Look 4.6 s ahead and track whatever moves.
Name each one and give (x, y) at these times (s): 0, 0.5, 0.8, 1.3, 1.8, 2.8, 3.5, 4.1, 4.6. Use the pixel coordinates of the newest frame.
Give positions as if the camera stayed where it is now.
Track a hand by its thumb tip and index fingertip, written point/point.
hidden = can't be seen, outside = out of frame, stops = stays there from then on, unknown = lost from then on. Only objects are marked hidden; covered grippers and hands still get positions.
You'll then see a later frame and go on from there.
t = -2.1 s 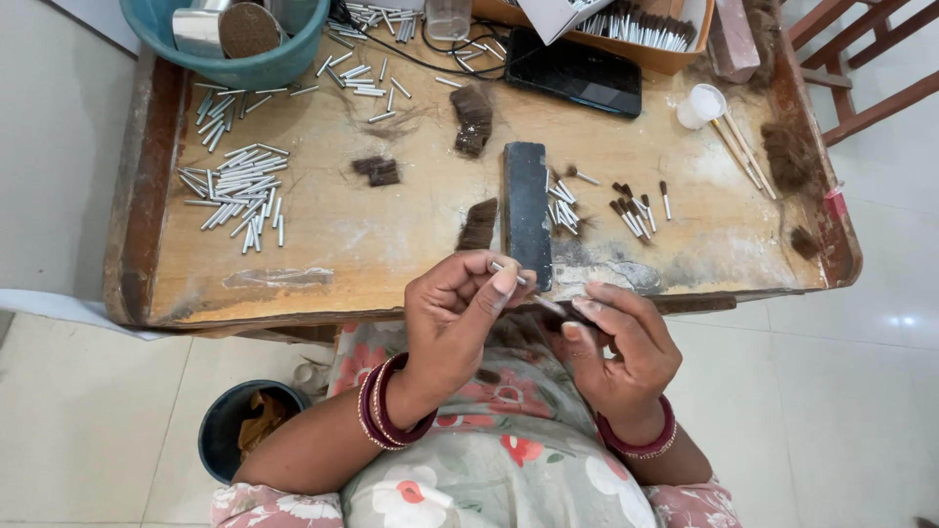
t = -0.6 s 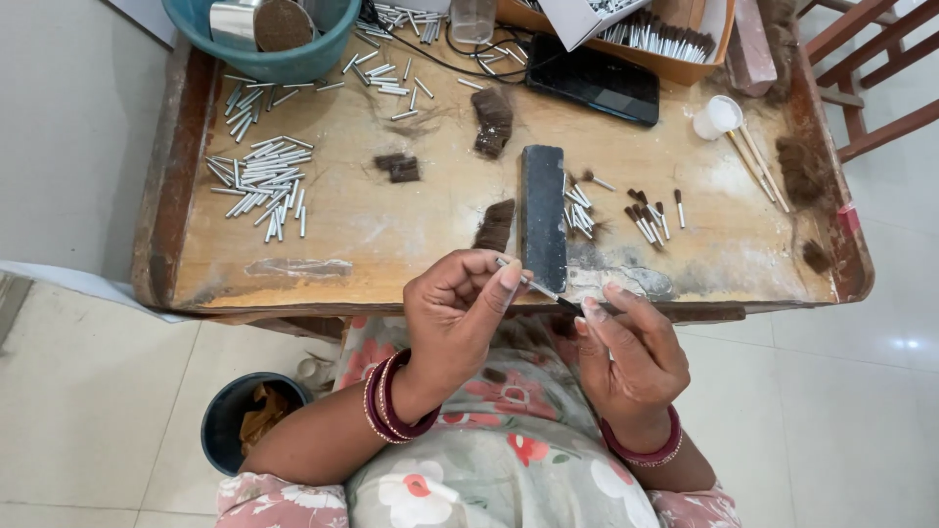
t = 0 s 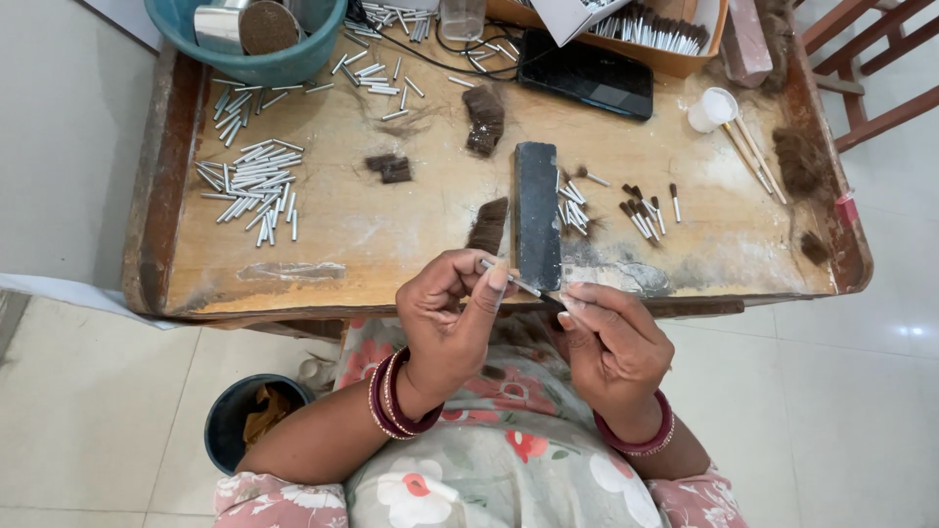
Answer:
thin black-handled brush tool: (555, 302) (551, 304) (574, 317) (629, 377) (605, 394) (576, 181) (637, 321) (610, 332) (565, 304)
silver ferrule with brown bristles: (502, 273) (505, 280) (469, 262) (553, 333) (557, 324) hidden hidden hidden hidden
silver ferrule with brown bristles: hidden hidden hidden hidden hidden hidden (558, 278) (535, 281) (510, 273)
left hand: (495, 274)/(497, 269) (501, 279)/(498, 280) (477, 274)/(477, 269) (536, 320)/(540, 316) (557, 338)/(561, 336) (483, 238)/(478, 223) (551, 300)/(554, 283) (530, 292)/(541, 288) (505, 279)/(508, 272)
right hand: (571, 309)/(571, 302) (565, 313)/(566, 306) (564, 319)/(574, 306) (566, 348)/(572, 333) (565, 338)/(579, 333) (578, 197)/(589, 199) (579, 331)/(604, 278) (561, 317)/(586, 286) (580, 312)/(588, 299)

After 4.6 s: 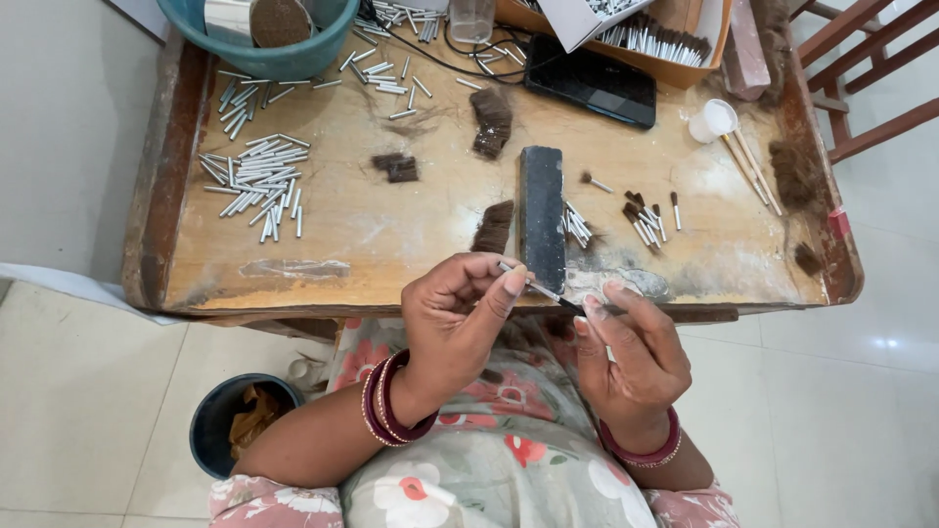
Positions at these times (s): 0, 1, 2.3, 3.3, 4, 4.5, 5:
thin black-handled brush tool: (569, 305) (650, 398) (628, 213) (571, 304) (649, 398) (642, 380) (586, 206)
silver ferrule with brown bristles: (516, 273) (566, 342) hidden hidden hidden hidden hidden
silver ferrule with brown bristles: hidden hidden (597, 208) (521, 271) (566, 339) (578, 325) hidden
left hand: (512, 278)/(514, 272) (542, 326)/(550, 325) (503, 241)/(503, 221) (525, 279)/(526, 281) (547, 318)/(551, 322) (575, 340)/(577, 333) (501, 245)/(492, 224)
right hand: (583, 314)/(593, 301) (581, 358)/(591, 347) (600, 216)/(617, 197) (583, 313)/(591, 304) (579, 353)/(586, 344) (579, 348)/(581, 338) (589, 222)/(589, 217)

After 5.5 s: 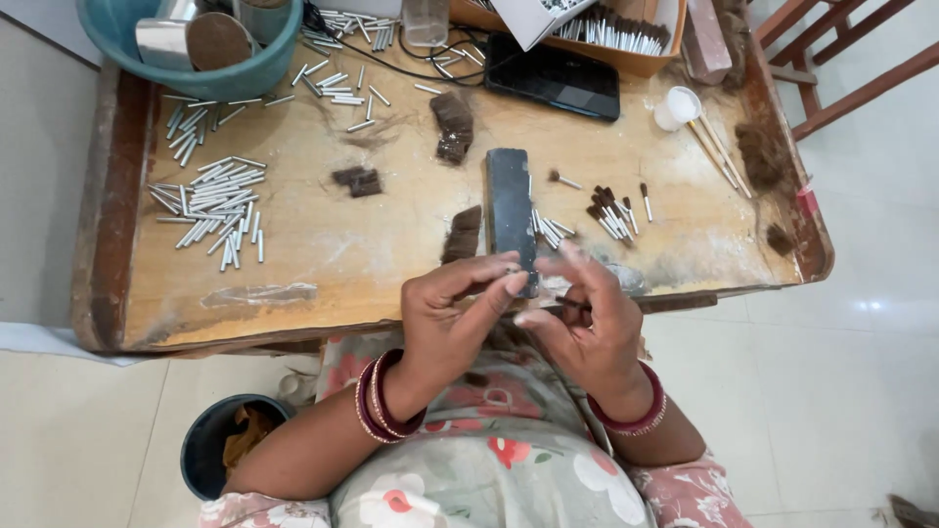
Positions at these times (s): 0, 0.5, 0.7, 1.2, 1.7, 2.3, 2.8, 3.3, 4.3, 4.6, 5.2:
thin black-handled brush tool: (569, 304) (540, 296) (538, 296) (618, 376) (600, 397) (562, 216) (601, 355) (565, 303) (617, 378) (614, 381) (601, 235)
silver ferrule with brown bristles: (521, 268) (482, 267) (485, 270) (535, 331) (528, 323) hidden hidden hidden hidden hidden hidden
silver ferrule with brown bristles: hidden hidden hidden hidden hidden hidden (537, 299) (482, 263) (536, 331) (545, 326) hidden
left hand: (511, 278)/(516, 269) (477, 272)/(478, 267) (489, 276)/(487, 281) (514, 322)/(521, 314) (536, 339)/(541, 333) (473, 254)/(466, 235) (526, 306)/(536, 297) (480, 273)/(486, 267) (516, 321)/(520, 315) (526, 326)/(532, 323) (457, 239)/(442, 214)
right hand: (530, 298)/(566, 258) (554, 303)/(560, 292) (550, 303)/(556, 295) (551, 342)/(557, 329) (552, 352)/(562, 338) (565, 223)/(570, 218) (539, 316)/(552, 309) (547, 314)/(565, 268) (548, 344)/(554, 330) (547, 343)/(555, 333) (584, 237)/(589, 222)

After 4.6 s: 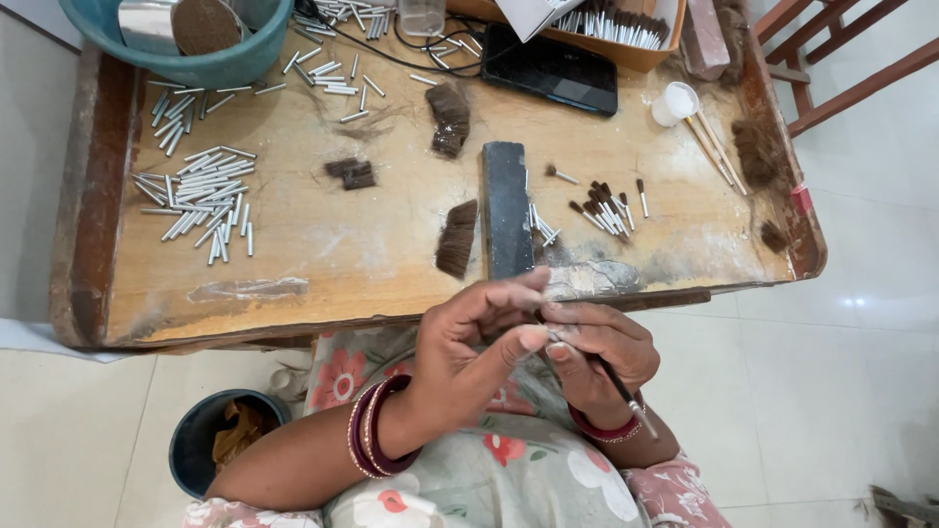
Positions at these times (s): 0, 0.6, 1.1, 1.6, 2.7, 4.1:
thin black-handled brush tool: (616, 384) (605, 236) (606, 263) (602, 250) (557, 218) (600, 344)
silver ferrule with brown bristles: hidden hidden (586, 246) (554, 233) hidden hidden
left hand: (530, 327)/(536, 324) (462, 237)/(447, 211) (505, 270)/(506, 252) (535, 270)/(549, 250) (495, 254)/(492, 242) (527, 291)/(532, 282)
right hand: (550, 344)/(558, 334) (588, 238)/(593, 223) (570, 259)/(590, 252) (577, 236)/(576, 232) (548, 237)/(559, 228) (542, 320)/(562, 296)

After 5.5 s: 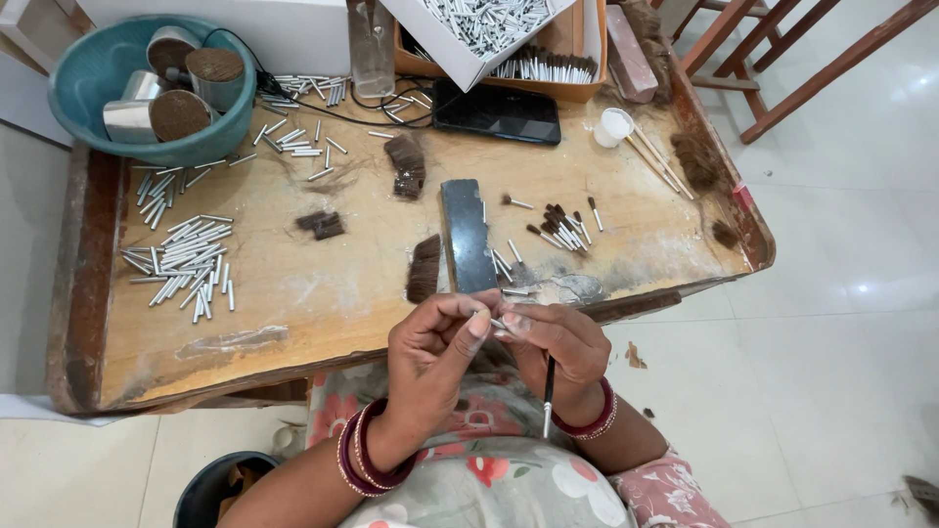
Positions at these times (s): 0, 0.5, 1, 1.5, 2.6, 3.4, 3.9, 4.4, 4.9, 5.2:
thin black-handled brush tool: (549, 381) (532, 390) (540, 387) (495, 318) (573, 390) (572, 402) (541, 254) (534, 338) (511, 318) (543, 351)
silver ferrule with brown bristles: (496, 323) (485, 322) (484, 324) (431, 294) (498, 349) (499, 334) hidden hidden hidden hidden
silver ferrule with brown bristles: hidden hidden hidden hidden hidden hidden hidden (500, 305) (458, 298) (460, 307)
left hand: (479, 322)/(485, 311) (476, 322)/(480, 314) (477, 328)/(486, 321) (420, 295)/(428, 288) (480, 350)/(479, 337) (498, 353)/(501, 351) (449, 292)/(438, 272) (489, 316)/(491, 304) (447, 298)/(450, 298) (452, 310)/(454, 305)
right hand: (501, 325)/(512, 318) (491, 327)/(501, 323) (491, 328)/(508, 329) (511, 324)/(515, 314) (508, 360)/(516, 344) (514, 375)/(518, 359) (527, 255)/(536, 247) (494, 321)/(524, 303) (525, 323)/(526, 311) (517, 330)/(531, 314)

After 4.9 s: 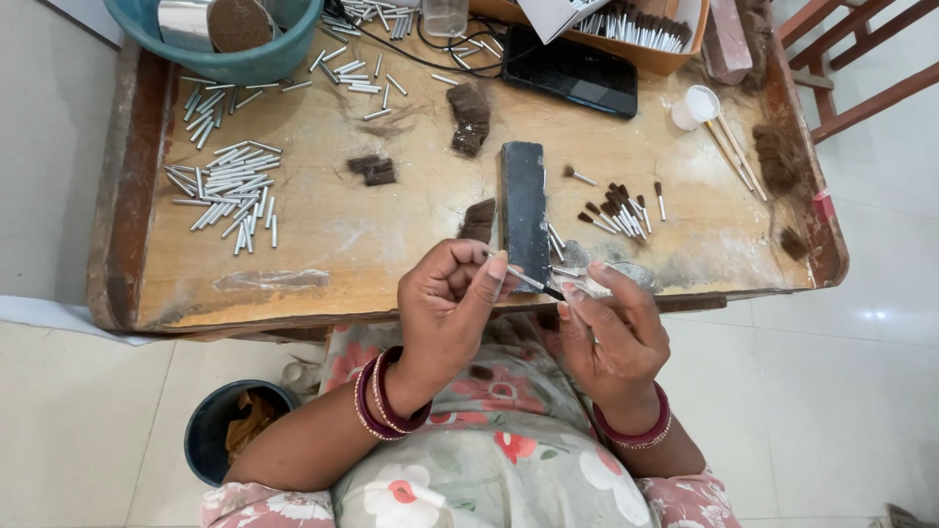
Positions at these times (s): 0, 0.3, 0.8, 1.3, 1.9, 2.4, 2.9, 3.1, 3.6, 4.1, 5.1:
thin black-handled brush tool: (555, 293) (587, 334) (621, 369) (621, 349) (584, 227) (560, 296) (555, 302) (612, 365) (629, 387) (607, 399) (608, 264)
silver ferrule with brown bristles: (503, 264) (507, 274) (544, 329) (553, 297) hidden hidden hidden hidden hidden hidden hidden
silver ferrule with brown bristles: hidden hidden hidden hidden (565, 227) (503, 258) (505, 272) (543, 309) (551, 329) (540, 320) hidden
left hand: (492, 262)/(494, 263) (498, 276)/(499, 271) (523, 309)/(531, 313) (550, 315)/(548, 307) (490, 244)/(485, 225) (496, 262)/(503, 260) (509, 280)/(511, 279) (538, 313)/(535, 305) (530, 321)/(536, 313) (549, 334)/(553, 332) (523, 257)/(524, 243)
right hand: (569, 301)/(573, 289) (562, 307)/(579, 293) (556, 341)/(566, 329) (564, 323)/(569, 311) (568, 239)/(576, 227) (567, 302)/(573, 283) (567, 305)/(575, 294) (558, 337)/(569, 311) (558, 341)/(567, 331) (555, 348)/(570, 342) (571, 249)/(604, 224)

